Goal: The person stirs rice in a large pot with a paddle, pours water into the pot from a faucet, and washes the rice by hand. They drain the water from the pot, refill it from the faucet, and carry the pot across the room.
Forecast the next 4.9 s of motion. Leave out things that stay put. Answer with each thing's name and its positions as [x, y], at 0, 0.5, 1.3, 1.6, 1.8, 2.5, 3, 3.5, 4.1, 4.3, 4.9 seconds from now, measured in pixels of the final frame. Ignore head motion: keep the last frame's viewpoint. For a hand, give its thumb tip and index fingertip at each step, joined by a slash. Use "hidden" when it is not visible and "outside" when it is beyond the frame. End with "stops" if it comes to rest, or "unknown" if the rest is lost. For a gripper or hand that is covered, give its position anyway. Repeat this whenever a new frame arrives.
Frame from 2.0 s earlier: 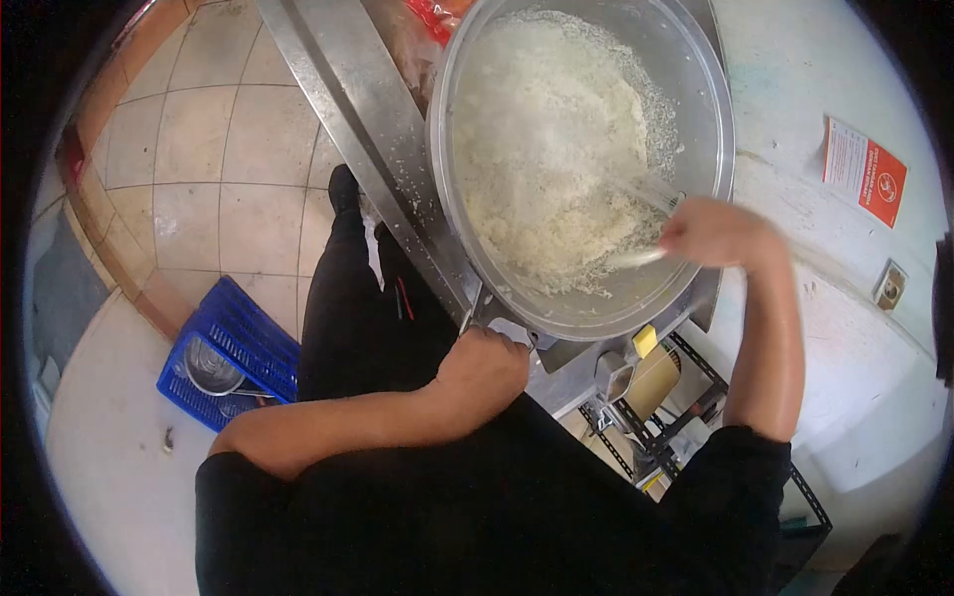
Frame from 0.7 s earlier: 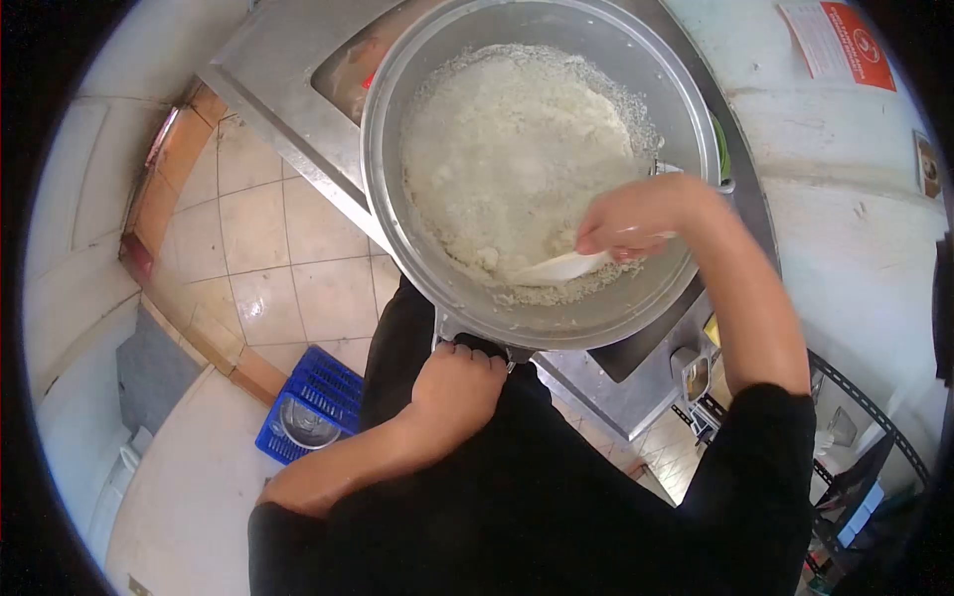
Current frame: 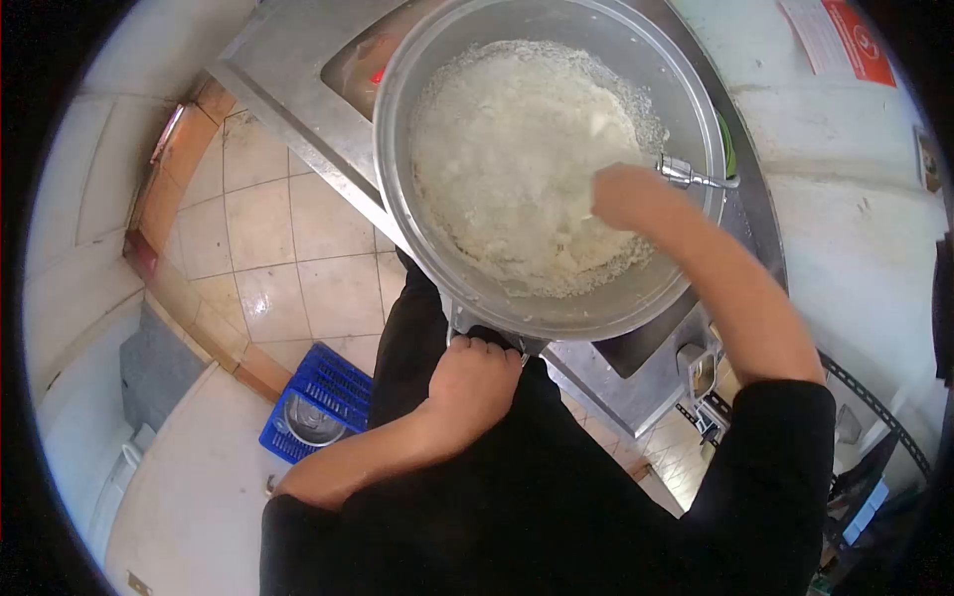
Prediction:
large metal rice pot: [549, 159] [547, 155] [547, 162] [549, 162] [549, 164] [548, 159] [548, 164] [554, 156] [564, 156] [564, 156] [568, 163]
white plastic rice paddle: [587, 189] [559, 191] [494, 229] [465, 191] [438, 197] [493, 147] [448, 154] [647, 158] [688, 144] [701, 149] [711, 228]
right hand: [604, 199]/[612, 197] [592, 200]/[564, 179] [518, 236]/[523, 247] [473, 187]/[478, 211] [443, 194]/[457, 220] [494, 128]/[497, 159] [453, 134]/[469, 174] [667, 188]/[679, 176] [704, 165]/[721, 146] [706, 173]/[727, 159] [713, 252]/[716, 211]

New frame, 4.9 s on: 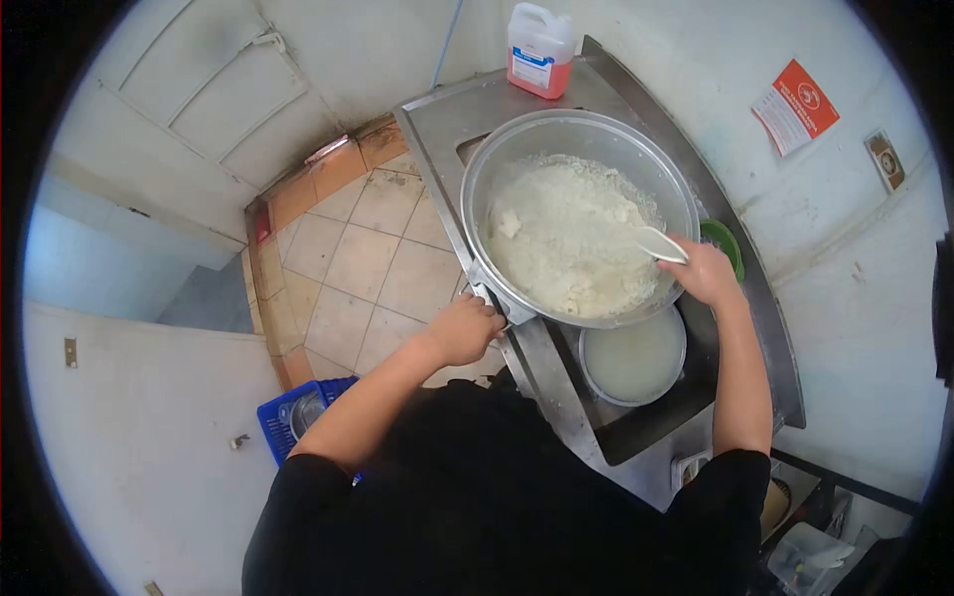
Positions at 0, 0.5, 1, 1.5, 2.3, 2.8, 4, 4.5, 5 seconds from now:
white plastic rice paddle: [663, 247] [710, 248] [731, 249] [577, 402] outside [444, 390] [504, 452] [364, 408] [329, 358]
left hand: [497, 334]/[492, 330] [498, 332]/[493, 327] [495, 334]/[493, 324] [483, 334]/[487, 326] [272, 224]/[273, 228] [426, 359]/[432, 356] [466, 81]/[465, 89] [679, 224]/[670, 219] [677, 251]/[669, 243]
right hand: [665, 264]/[669, 238] [711, 271]/[725, 264] [716, 257]/[724, 245] [569, 411]/[577, 404] outside/[430, 594] [437, 404]/[447, 405] [484, 452]/[482, 458] [355, 389]/[353, 394] [325, 349]/[320, 353]

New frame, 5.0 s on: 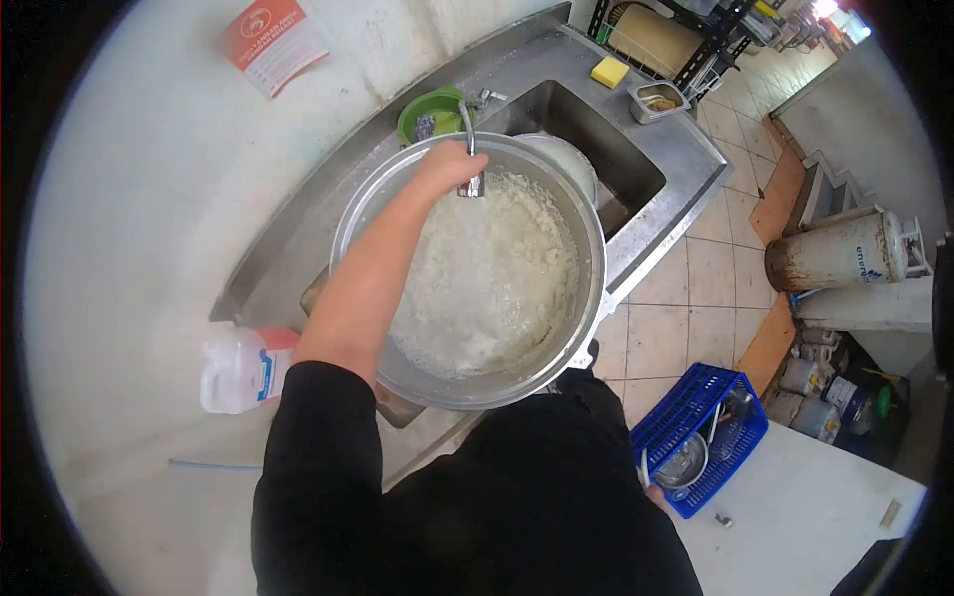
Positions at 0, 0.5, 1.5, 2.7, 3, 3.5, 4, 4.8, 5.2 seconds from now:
white plastic rice paddle: [644, 471] [669, 410] [727, 352] [534, 276] [502, 286] [505, 269] [536, 265] [518, 191] [513, 190]
chrome faucet spout: [473, 165] [459, 162] [483, 157] [506, 161] [497, 165] [439, 128] [454, 127] stops
left hand: [482, 157]/[467, 168] [470, 146]/[463, 168] [491, 141]/[485, 169] [481, 152]/[487, 166] [467, 153]/[470, 168] [454, 161]/[459, 166] [472, 157]/[475, 154] [461, 161]/[466, 162] [458, 169]/[460, 163]
right hand: [637, 478]/[642, 481] [663, 420]/[663, 426] [732, 359]/[729, 372] [519, 251]/[527, 246] [487, 265]/[491, 257] [493, 245]/[499, 239] [532, 277]/[531, 275] [521, 204]/[529, 202] [515, 196]/[524, 193]

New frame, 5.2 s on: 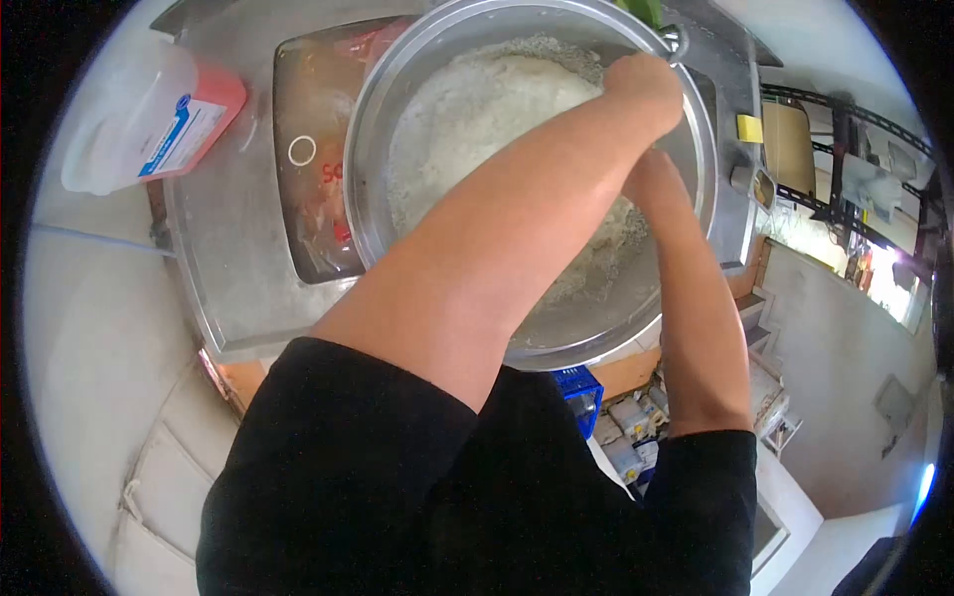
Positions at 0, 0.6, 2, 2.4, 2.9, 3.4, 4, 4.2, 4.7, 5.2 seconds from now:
white plastic rice paddle: [651, 148] [653, 144] hidden hidden hidden [606, 249] [662, 228] [688, 219] [754, 256] [757, 238]
chrome faucet spout: [677, 51] [680, 51] [679, 63] [684, 65] [656, 133] [686, 68] [686, 65] [695, 65] [684, 67] [736, 79]
left hand: [658, 93]/[654, 85] [671, 96]/[657, 85] [674, 110]/[668, 100] [667, 112]/[663, 103] [661, 119]/[655, 115] [665, 109]/[656, 110] [662, 100]/[654, 96] [672, 96]/[659, 92] [670, 90]/[660, 79] [735, 92]/[727, 83]
right hand: [643, 153]/[647, 155] [639, 160]/[638, 162] [623, 189]/[624, 187] [610, 197]/[612, 196] [639, 249]/[640, 248] [622, 250]/[627, 256] [625, 224]/[628, 222] [706, 241]/[702, 244] [762, 272]/[757, 281] [762, 251]/[758, 259]

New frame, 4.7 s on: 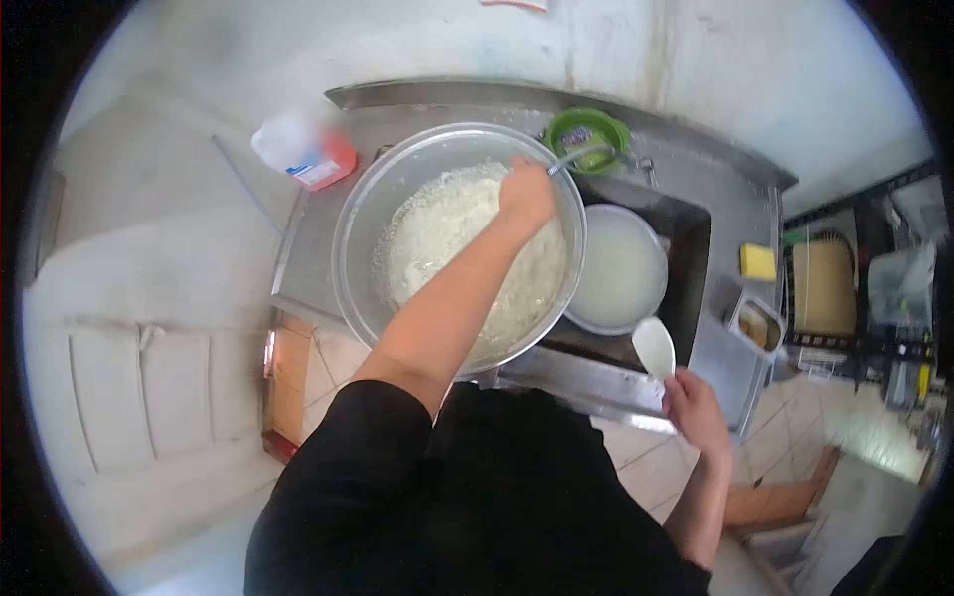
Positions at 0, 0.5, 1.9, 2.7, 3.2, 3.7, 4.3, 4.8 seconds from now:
white plastic rice paddle: [657, 355] [688, 347] [670, 358] [663, 345] [533, 249] [492, 192] [496, 195] [501, 161]
chrome faucet spout: [563, 162] [591, 153] [605, 133] [565, 165] [523, 192] stops
left hand: [539, 180]/[540, 175] [582, 162]/[575, 157] [591, 140]/[582, 135] [539, 185]/[537, 182] [259, 303]/[266, 304] [355, 458]/[355, 463] stops
right hand: [670, 377]/[667, 392] [695, 364]/[691, 378] [675, 373]/[672, 385] [672, 367]/[669, 381] [556, 279]/[560, 270] [494, 201]/[504, 201] [499, 206]/[506, 210] [502, 186]/[512, 184]

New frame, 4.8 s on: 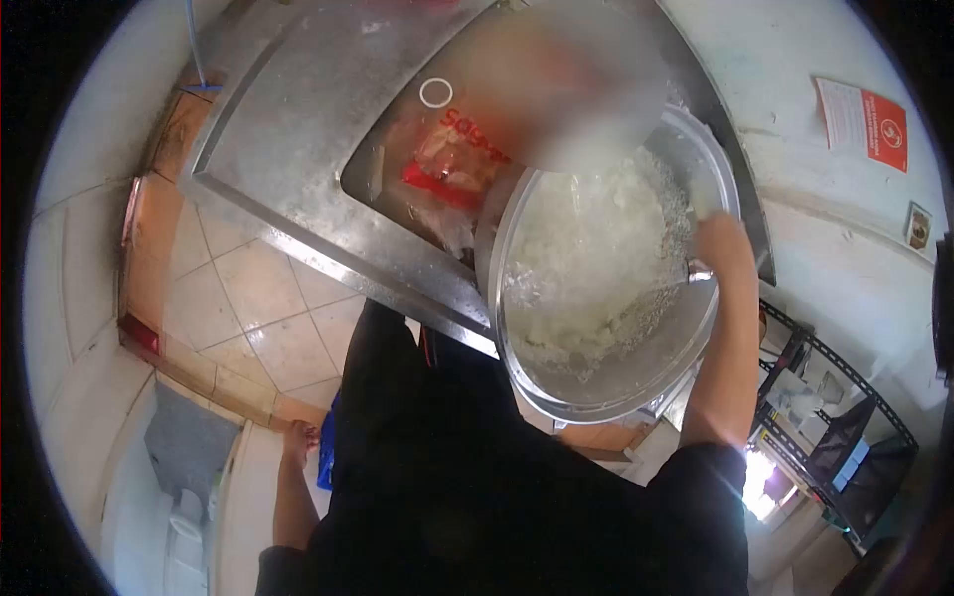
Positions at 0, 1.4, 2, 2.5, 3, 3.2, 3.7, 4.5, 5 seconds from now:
white plastic rice paddle: [701, 201] [642, 323] [559, 345] [620, 278] [649, 188] [608, 183] [655, 157] [611, 241] [605, 321]
left hand: [306, 420]/[309, 420] [285, 374]/[286, 373] [294, 369]/[296, 372] [379, 446]/[385, 447] [417, 478]/[423, 476] [421, 466]/[425, 463] [446, 481]/[450, 480] [423, 460]/[427, 459] [400, 451]/[404, 449]
right hand: [688, 229]/[691, 229] [678, 338]/[677, 339] [587, 345]/[596, 341] [635, 281]/[641, 283] [668, 197]/[660, 191] [633, 184]/[630, 176] [672, 182]/[675, 179] [619, 267]/[615, 263] [617, 316]/[619, 310]

